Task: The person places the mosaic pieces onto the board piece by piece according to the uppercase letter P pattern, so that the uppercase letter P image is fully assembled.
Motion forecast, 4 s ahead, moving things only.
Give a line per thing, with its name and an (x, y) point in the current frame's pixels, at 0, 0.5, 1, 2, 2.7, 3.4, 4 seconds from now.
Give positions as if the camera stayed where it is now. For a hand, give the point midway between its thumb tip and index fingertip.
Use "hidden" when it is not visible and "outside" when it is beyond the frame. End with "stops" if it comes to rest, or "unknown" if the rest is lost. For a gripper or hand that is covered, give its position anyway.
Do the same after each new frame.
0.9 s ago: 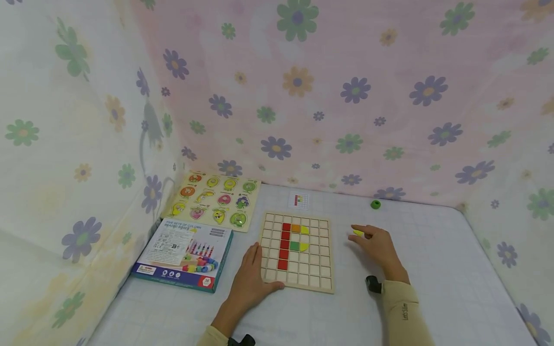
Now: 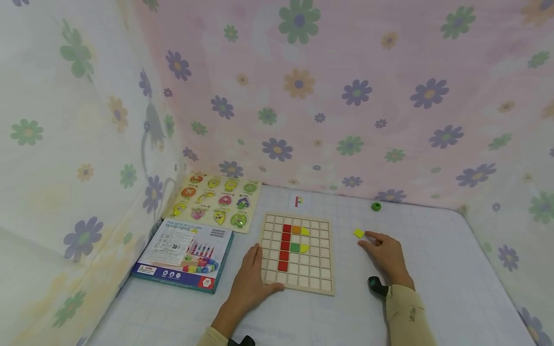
yellow square mosaic tile: (359, 234) (359, 233) (359, 232) (321, 233) (307, 238) stops
right hand: (368, 238) (367, 236) (367, 235) (327, 236) (313, 241) stops

